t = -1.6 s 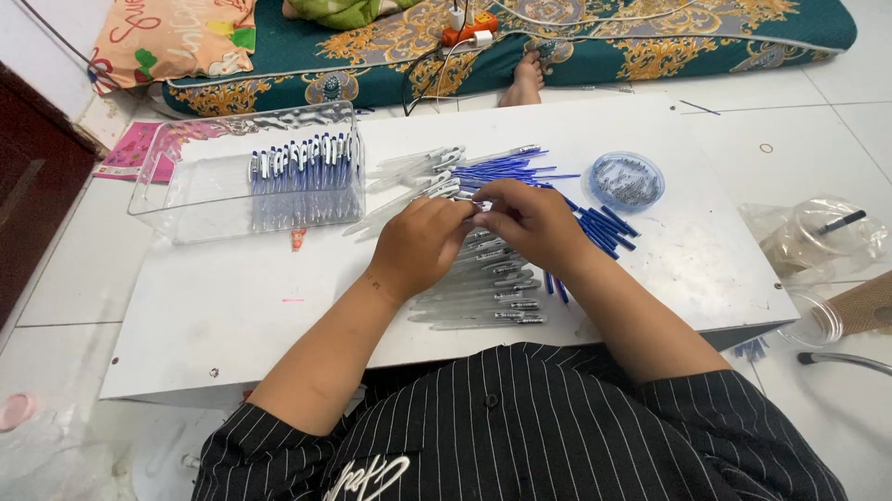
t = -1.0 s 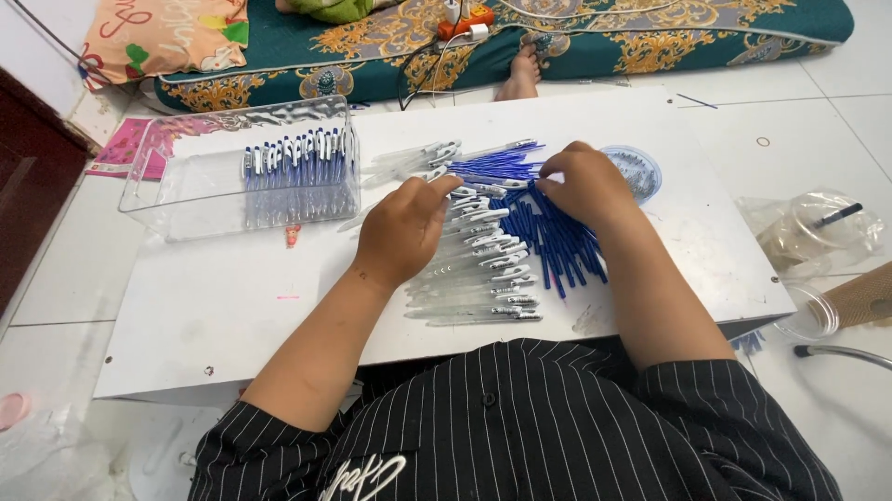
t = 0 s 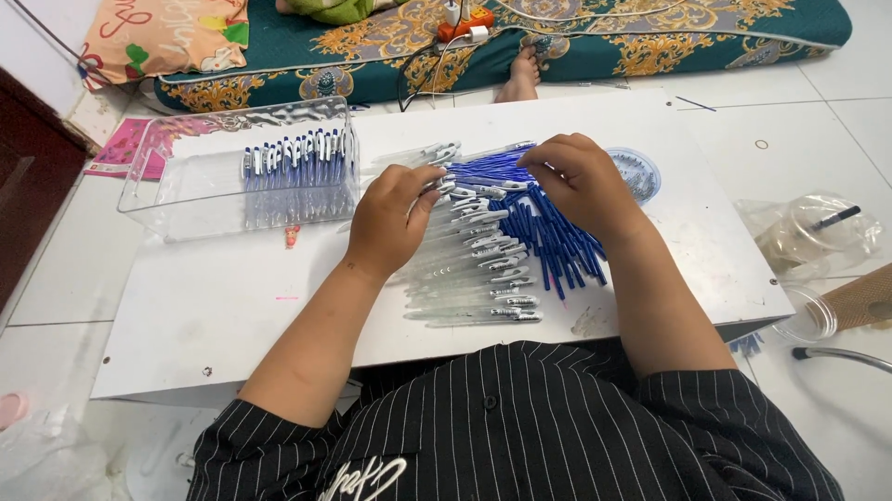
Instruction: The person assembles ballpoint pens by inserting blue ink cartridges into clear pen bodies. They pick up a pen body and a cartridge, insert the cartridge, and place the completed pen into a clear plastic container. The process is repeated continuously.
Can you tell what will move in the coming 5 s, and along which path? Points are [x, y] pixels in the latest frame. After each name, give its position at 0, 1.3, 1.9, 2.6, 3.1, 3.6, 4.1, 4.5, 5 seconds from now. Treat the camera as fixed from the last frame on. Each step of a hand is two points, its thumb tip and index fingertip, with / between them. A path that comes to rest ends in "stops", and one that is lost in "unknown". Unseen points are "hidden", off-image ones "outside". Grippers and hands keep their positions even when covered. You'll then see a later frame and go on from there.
clear pen body with white clip: [436, 185] [453, 194] [464, 207] [462, 201] [241, 106] hidden hidden hidden [231, 192]
blue ink cartridge: [510, 166] [485, 191] hidden hidden hidden hidden hidden hidden hidden
left hand: [435, 192]/[441, 173] [450, 204]/[456, 181] [455, 217]/[465, 200] [459, 210]/[463, 193] [238, 135]/[233, 121] [242, 187]/[223, 181] [237, 171]/[220, 166] [263, 126]/[261, 118] [456, 231]/[458, 220]
right hand: [532, 165]/[518, 158] [500, 185]/[489, 177] [479, 203]/[465, 193] [485, 188]/[483, 200] [632, 104]/[625, 125] [593, 127]/[589, 155] [623, 126]/[616, 129] [638, 154]/[646, 149] [636, 178]/[629, 165]

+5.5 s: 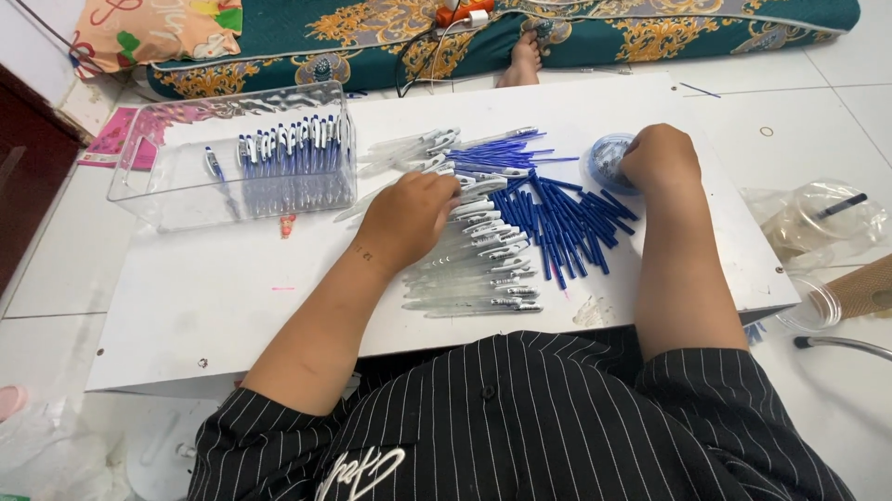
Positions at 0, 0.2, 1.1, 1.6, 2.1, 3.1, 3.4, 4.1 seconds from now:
clear pen body with white clip: [467, 188] [467, 185] [459, 168] [452, 148] [461, 159] stops
left hand: [449, 201]/[454, 194] [449, 199]/[453, 191] [445, 185]/[446, 176] [434, 166]/[438, 161] [442, 172]/[444, 166] [446, 174]/[447, 168] [444, 175]/[446, 166] [438, 173]/[439, 165]
right hand: [634, 163]/[632, 153] [635, 159]/[630, 147] [632, 150]/[632, 143] [640, 160]/[627, 152] [620, 171]/[616, 163] [614, 148]/[619, 144] [610, 158]/[615, 151] [616, 156]/[615, 147]

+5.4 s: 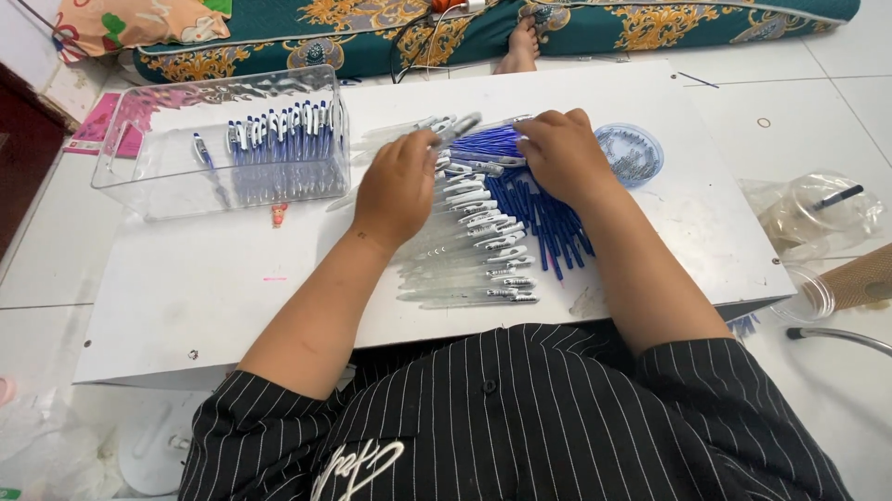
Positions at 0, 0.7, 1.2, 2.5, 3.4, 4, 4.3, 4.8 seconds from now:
clear pen body with white clip: [446, 136] [438, 137] [437, 140] [447, 143] [454, 151] [464, 161] [459, 152] [462, 161]
dark blue pen tube: hidden hidden hidden [546, 150] [509, 138] [507, 153] [506, 139] hidden
left hand: [431, 152]/[436, 142] [424, 147]/[428, 142] [421, 152]/[430, 147] [431, 154]/[433, 147] [444, 164]/[445, 147] [455, 169]/[458, 154] [449, 161]/[449, 151] [453, 169]/[448, 171]
right hand: [523, 139]/[514, 129] [541, 126]/[537, 128] [552, 116]/[543, 120] [560, 161]/[555, 146] [527, 141]/[519, 129] [526, 131]/[509, 134] [524, 133]/[514, 123] [505, 140]/[499, 156]

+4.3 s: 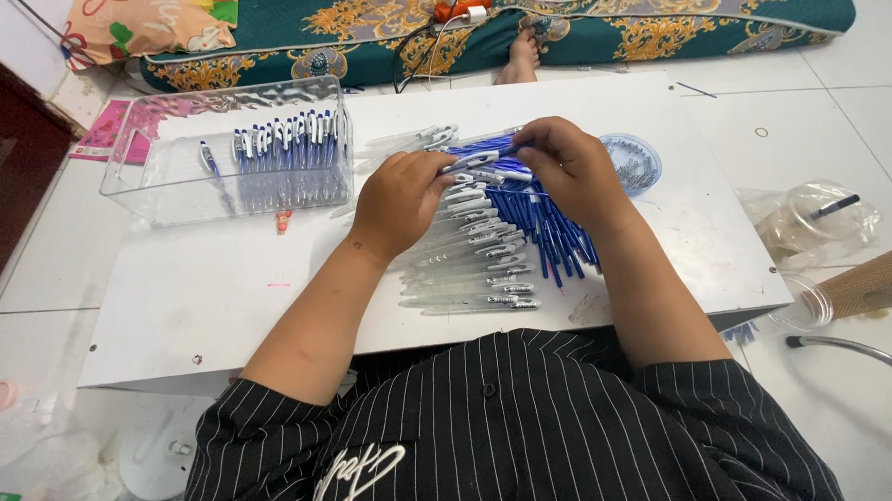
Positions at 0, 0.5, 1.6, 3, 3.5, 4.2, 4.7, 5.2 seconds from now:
left hand: [451, 171]/[451, 161] [455, 179]/[450, 181] [450, 177]/[445, 179] [185, 160]/[166, 147] [215, 169]/[199, 164] [418, 180]/[420, 178] [424, 189]/[423, 180] [426, 186]/[425, 172]
right hand: [525, 145]/[516, 134] [507, 151]/[501, 167] [518, 147]/[512, 160] [611, 114]/[601, 113] [594, 128]/[588, 119] [631, 148]/[630, 139] [620, 158]/[623, 149] [627, 148]/[631, 143]

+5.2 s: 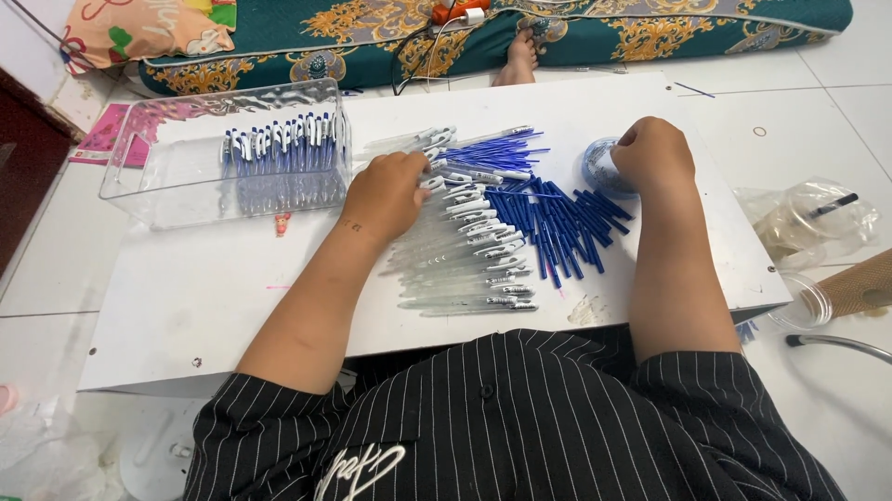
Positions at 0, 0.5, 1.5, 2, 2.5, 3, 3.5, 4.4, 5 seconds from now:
clear pen body with white clip: [428, 167] [446, 156] [467, 171] [438, 164] [436, 151] [447, 153] [463, 166] [452, 167] [469, 161]
thin blue ink cartridge: hidden hidden hidden [511, 162] [500, 145] [489, 142] hidden hidden hidden
dark blue pen tube: hidden hidden hidden hidden hidden hidden hidden [545, 170] [497, 156]
left hand: [423, 188]/[422, 173] [441, 165]/[449, 157] [465, 175]/[476, 161] [433, 158]/[452, 140] [425, 157]/[439, 142] [443, 159]/[446, 157] [460, 175]/[467, 153] [449, 175]/[458, 156] [465, 170]/[475, 146]
right hand: [623, 148]/[627, 143] [579, 111]/[569, 114] [509, 141]/[488, 141] [517, 164]/[514, 157] [539, 137]/[530, 134] [526, 127]/[516, 133] [497, 163]/[492, 120] [553, 172]/[552, 166] [506, 153]/[493, 147]

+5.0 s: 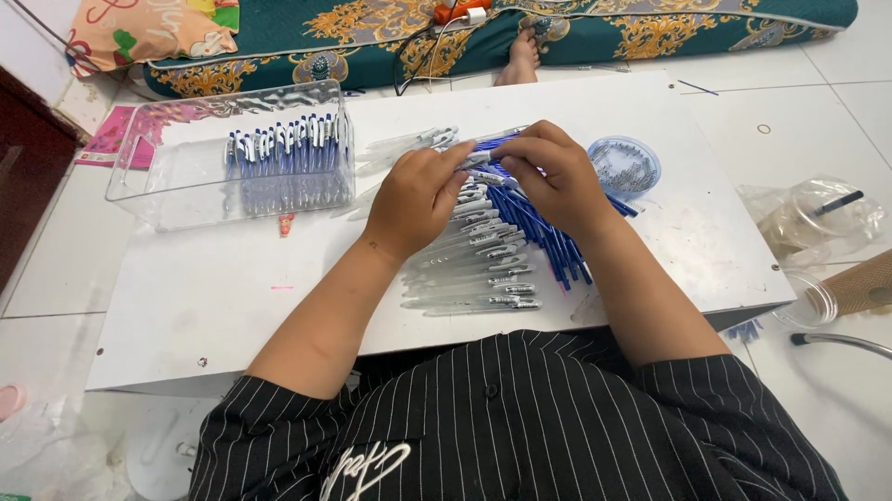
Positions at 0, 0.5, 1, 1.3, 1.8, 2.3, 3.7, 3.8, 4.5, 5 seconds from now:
clear pen body with white clip: [468, 161] [464, 157] [472, 167] [477, 173] [476, 173] [472, 163] [470, 160] [470, 159] [245, 100] hidden
left hand: [464, 170]/[474, 146] [455, 170]/[463, 145] [459, 179]/[468, 161] [469, 183]/[478, 166] [468, 182]/[478, 164] [463, 175]/[471, 154] [460, 171]/[467, 148] [461, 172]/[467, 146] [238, 129]/[238, 109] [215, 166]/[201, 157]
right hand: [505, 152]/[492, 147] [520, 148]/[514, 138] [508, 155]/[498, 149] [501, 159]/[487, 140] [505, 149]/[502, 173] [518, 139]/[507, 154] [513, 148]/[504, 147] [516, 146]/[505, 144] [622, 106]/[616, 111] [585, 123]/[579, 127]

